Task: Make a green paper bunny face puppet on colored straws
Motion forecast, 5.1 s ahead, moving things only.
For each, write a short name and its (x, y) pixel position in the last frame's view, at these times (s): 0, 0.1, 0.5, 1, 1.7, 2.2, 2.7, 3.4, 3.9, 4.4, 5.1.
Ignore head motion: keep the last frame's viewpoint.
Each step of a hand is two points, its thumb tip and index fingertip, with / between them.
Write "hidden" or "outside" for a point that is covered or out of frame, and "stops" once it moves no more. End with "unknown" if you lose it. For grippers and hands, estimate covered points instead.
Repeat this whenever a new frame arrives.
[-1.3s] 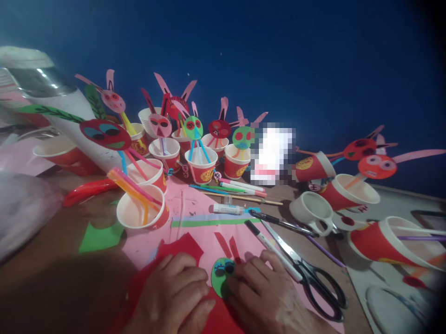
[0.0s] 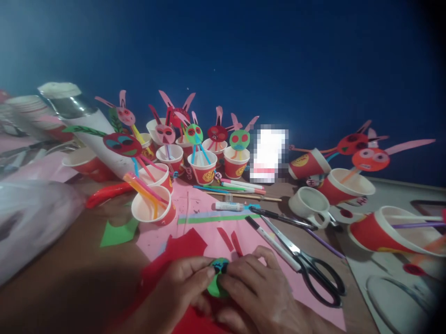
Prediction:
green paper bunny face: (218, 278) (218, 276) (217, 276) (221, 283) (214, 269) (211, 277) (212, 278) (212, 278) (212, 278) (212, 277) (217, 280)
small curved red paper strip: (225, 238) (225, 238) (225, 238) (225, 238) (225, 238) (225, 238) (220, 244) (209, 256) (212, 235) (222, 236) (213, 248)
small red paper strip: (236, 243) (236, 243) (236, 243) (236, 243) (236, 243) (236, 243) (227, 248) (211, 256) (213, 236) (223, 237) (215, 250)
left hand: (217, 265)/(227, 272) (216, 264)/(226, 271) (216, 266)/(227, 270) (212, 269)/(223, 273) (212, 263)/(207, 278) (205, 273)/(194, 289) (196, 253)/(196, 261) (207, 254)/(203, 260) (199, 244)/(199, 255) (204, 264)/(205, 263) (204, 271)/(204, 280)
right hand: (220, 307)/(222, 283) (217, 301)/(219, 280) (221, 306)/(220, 293) (232, 264)/(234, 276) (252, 242)/(246, 247) (244, 233)/(245, 239) (225, 230)/(226, 229) (213, 239)/(222, 241) (213, 240)/(222, 247) (225, 239)/(226, 246) (223, 255)/(227, 260)

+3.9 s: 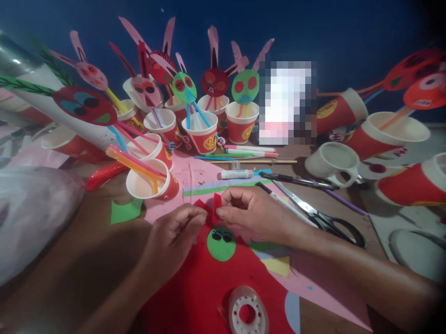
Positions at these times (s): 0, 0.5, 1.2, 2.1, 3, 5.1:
green paper bunny face: (222, 243) (221, 243) (227, 247) (208, 230) (217, 227) (230, 234)
small curved red paper strip: (217, 206) (228, 205) (220, 218) (231, 195) (225, 198) (225, 198)
small red paper strip: (218, 207) (229, 206) (222, 220) (232, 198) (245, 207) (245, 207)
left hand: (204, 216)/(205, 226) (212, 233)/(213, 231) (212, 240)/(212, 248) (192, 230)/(195, 238) (217, 245)/(232, 241) (223, 246)/(237, 243)
right hand: (219, 212)/(229, 218) (232, 209)/(233, 215) (230, 224)/(235, 230) (238, 198)/(240, 206) (246, 194)/(241, 193) (274, 202)/(254, 203)

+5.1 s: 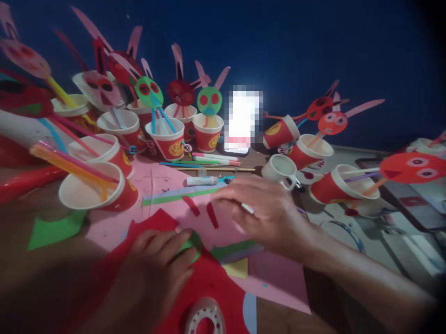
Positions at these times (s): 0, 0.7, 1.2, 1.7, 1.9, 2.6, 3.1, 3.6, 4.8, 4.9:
green paper bunny face: (191, 246) (186, 249) (178, 257) (174, 260) (172, 261) (163, 268) stops
white glue stick: (199, 181) (199, 181) (197, 185) (180, 274) (179, 257) (172, 248) (166, 245) (166, 252) (162, 245) (164, 247)
left hand: (181, 260)/(197, 255) (175, 259)/(191, 258) (170, 262)/(181, 261) (178, 302)/(184, 278) (178, 289)/(186, 279) (162, 254)/(167, 271) (161, 254)/(163, 247) (160, 260)/(161, 253) (156, 257)/(158, 251) (157, 257)/(160, 252)
right hand: (227, 206)/(210, 208) (206, 189)/(205, 184) (208, 188)/(200, 184) unknown

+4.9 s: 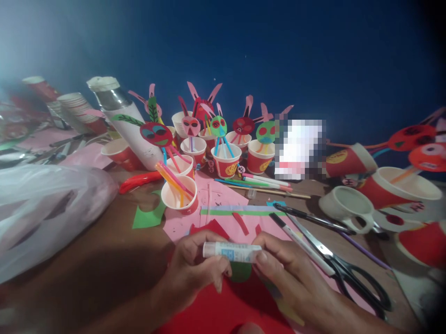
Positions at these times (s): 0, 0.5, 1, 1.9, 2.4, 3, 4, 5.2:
green paper bunny face: (239, 270) (239, 270) (242, 261) (235, 243) (243, 263) (236, 263) (237, 265) (239, 266)
white glue stick: (232, 252) (291, 222) (277, 214) (276, 212) (269, 239) (255, 255) (258, 267) (251, 252)
left hand: (228, 259)/(228, 255) (232, 279)/(241, 256) (235, 271)/(244, 270) (222, 256)/(232, 257) (245, 290)/(250, 288) (232, 287)/(243, 288) (250, 317)/(239, 289) (247, 316)/(240, 287)
right hand: (255, 254)/(258, 272) (292, 225)/(281, 218) (284, 208)/(280, 217) (282, 202)/(272, 209) (264, 240)/(265, 244) (250, 264)/(239, 250) (251, 273)/(250, 264) (243, 259)/(241, 251)

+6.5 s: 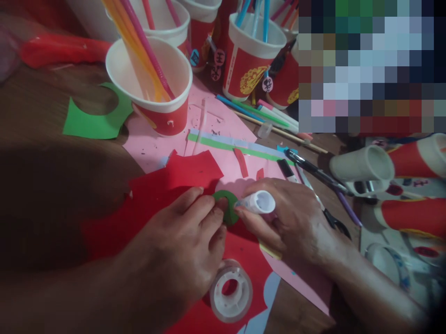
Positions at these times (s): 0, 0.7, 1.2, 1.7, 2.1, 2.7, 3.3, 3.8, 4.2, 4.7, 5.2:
green paper bunny face: (226, 207) (229, 208) (240, 209) (231, 220) stops
white glue stick: (255, 202) (294, 166) (283, 166) (237, 195) (227, 191) (230, 189) (224, 186) (220, 190) (215, 185) (205, 171) (220, 181)
clear glue stick cap: (265, 130) (265, 130) (265, 130) (265, 130) (265, 130) (265, 130) (265, 130) (265, 130) (265, 130) (264, 142) (262, 164)
left hand: (230, 254)/(221, 231) (225, 249)/(225, 233) (221, 208)/(227, 210) (226, 197)/(228, 181) (223, 184)/(226, 180) (226, 187)/(228, 187) (209, 171)/(207, 172) (244, 213)/(242, 179) (245, 184)/(234, 179) (238, 179)/(226, 181) (238, 194)/(247, 174)
right hand: (242, 209)/(242, 203) (308, 155)/(290, 164) (304, 154)/(294, 160) (283, 216)/(263, 196) (267, 189)/(235, 226) (275, 191)/(246, 228) (248, 215)/(249, 210) (274, 215)/(238, 228) (231, 224)/(241, 217) (275, 126)/(258, 123) (299, 163)/(274, 154)

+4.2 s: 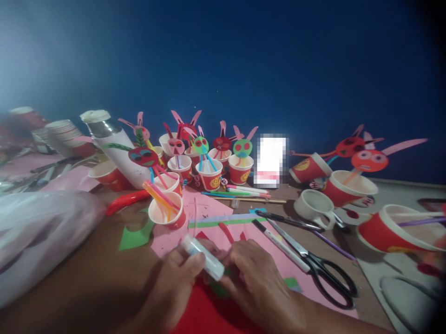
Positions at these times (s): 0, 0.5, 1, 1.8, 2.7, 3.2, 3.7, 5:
green paper bunny face: (220, 286) (220, 286) (220, 286) (220, 286) (225, 278) (228, 271) (218, 252) (215, 256)
white glue stick: (203, 258) (199, 250) (210, 254) (212, 248) (233, 200) stops
clear glue stick cap: (235, 203) (232, 216) (227, 236) (228, 231) (234, 190) stops
left hand: (207, 254)/(211, 251) (208, 252)/(211, 253) (214, 260)/(223, 244) (212, 263)/(215, 233) (222, 287)/(226, 278) (218, 277)/(228, 285) (206, 244)/(205, 253) (206, 266)/(215, 269)
right hand: (218, 284)/(227, 277) (236, 205)/(227, 206) (231, 235)/(226, 231) (230, 228)/(223, 224) (245, 202)/(237, 189) (246, 236)/(238, 233) (227, 253)/(234, 257) (240, 283)/(240, 288)

